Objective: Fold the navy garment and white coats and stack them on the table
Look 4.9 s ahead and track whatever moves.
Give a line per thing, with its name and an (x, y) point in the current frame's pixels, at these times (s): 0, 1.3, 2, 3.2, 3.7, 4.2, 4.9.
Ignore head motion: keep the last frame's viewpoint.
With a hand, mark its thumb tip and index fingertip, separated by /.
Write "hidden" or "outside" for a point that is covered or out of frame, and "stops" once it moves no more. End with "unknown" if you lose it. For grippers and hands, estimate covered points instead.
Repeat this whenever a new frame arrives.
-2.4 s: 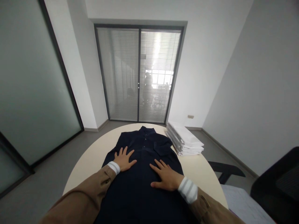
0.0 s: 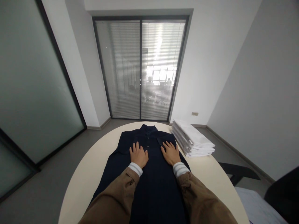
navy button-up garment: (149, 174) (146, 176) (147, 175) (148, 174) (148, 172) (147, 166) (147, 166)
left hand: (146, 151)/(142, 147) (124, 150)/(127, 144) (133, 149)/(135, 148) (138, 147)/(137, 144) (144, 152)/(141, 144) (144, 143)/(140, 136) (140, 133)/(139, 133)
right hand: (162, 147)/(163, 142) (162, 148)/(162, 143) (163, 149)/(159, 145) (161, 148)/(160, 143) (155, 150)/(160, 143) (154, 149)/(160, 142) (160, 136)/(162, 131)

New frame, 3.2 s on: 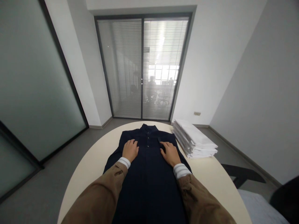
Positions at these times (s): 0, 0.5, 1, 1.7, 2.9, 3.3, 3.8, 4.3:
navy button-up garment: (148, 174) (148, 172) (147, 166) stops
left hand: (138, 147)/(137, 144) (144, 152)/(141, 143) (144, 143)/(140, 136) (140, 133)/(140, 133) (139, 129)/(140, 129) (140, 132)/(142, 128) (139, 130)/(143, 128) (141, 129)/(142, 127)
right hand: (161, 148)/(160, 143) (155, 150)/(160, 143) (154, 149)/(160, 143) (161, 136)/(162, 131) (159, 132)/(159, 129) (159, 132)/(158, 130) (158, 130)/(157, 130) (155, 134)/(155, 129)

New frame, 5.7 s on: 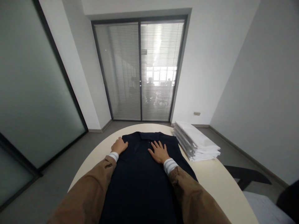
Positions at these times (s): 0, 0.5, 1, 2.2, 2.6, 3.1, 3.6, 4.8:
navy button-up garment: (144, 177) (142, 177) (145, 177) (150, 181) (152, 183) (155, 186) (155, 194) (160, 191)
left hand: (127, 142)/(121, 139) (125, 146)/(123, 143) (136, 143)/(138, 136) (143, 173)/(142, 168) (150, 181)/(148, 180) (151, 195)/(143, 199) (149, 189)/(147, 189) (143, 175)/(143, 173)

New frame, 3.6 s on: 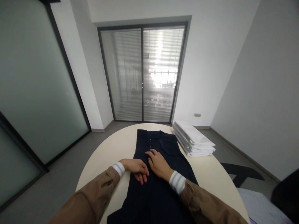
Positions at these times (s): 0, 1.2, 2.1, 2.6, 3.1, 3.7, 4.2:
navy button-up garment: (155, 180) (159, 177) (159, 180) (159, 179) (159, 179) (160, 174) (161, 181)
left hand: (150, 176)/(148, 177) (145, 165)/(145, 164) (137, 161)/(139, 155) (137, 160)/(140, 154) (139, 165)/(142, 155) (141, 172)/(145, 157) (144, 179)/(150, 162)
right hand: (149, 159)/(146, 154) (134, 210)/(129, 189) outside unknown

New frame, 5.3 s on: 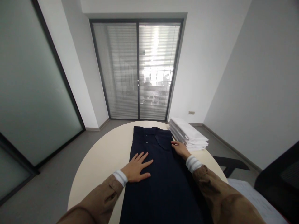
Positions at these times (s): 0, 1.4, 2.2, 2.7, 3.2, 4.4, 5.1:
navy button-up garment: (158, 174) (154, 171) (151, 175) (148, 163) (147, 159) (144, 160) (149, 169)
right hand: (172, 144)/(171, 142) (162, 143)/(161, 138) (156, 145)/(151, 137) (163, 135)/(161, 129) unknown

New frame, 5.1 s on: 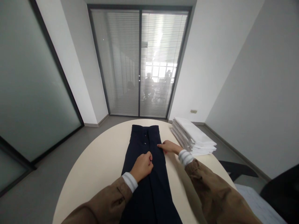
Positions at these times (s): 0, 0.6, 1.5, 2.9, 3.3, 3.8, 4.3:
navy button-up garment: (149, 175) (150, 183) (149, 182) (148, 180) (147, 179) stops
left hand: (148, 163)/(152, 161) (149, 172)/(159, 171) outside unknown
right hand: (158, 145)/(163, 151) (162, 155)/(160, 147) (162, 160)/(160, 151) (157, 171)/(153, 158) (154, 161)/(148, 154) (150, 158)/(147, 155) (149, 163)/(147, 153)

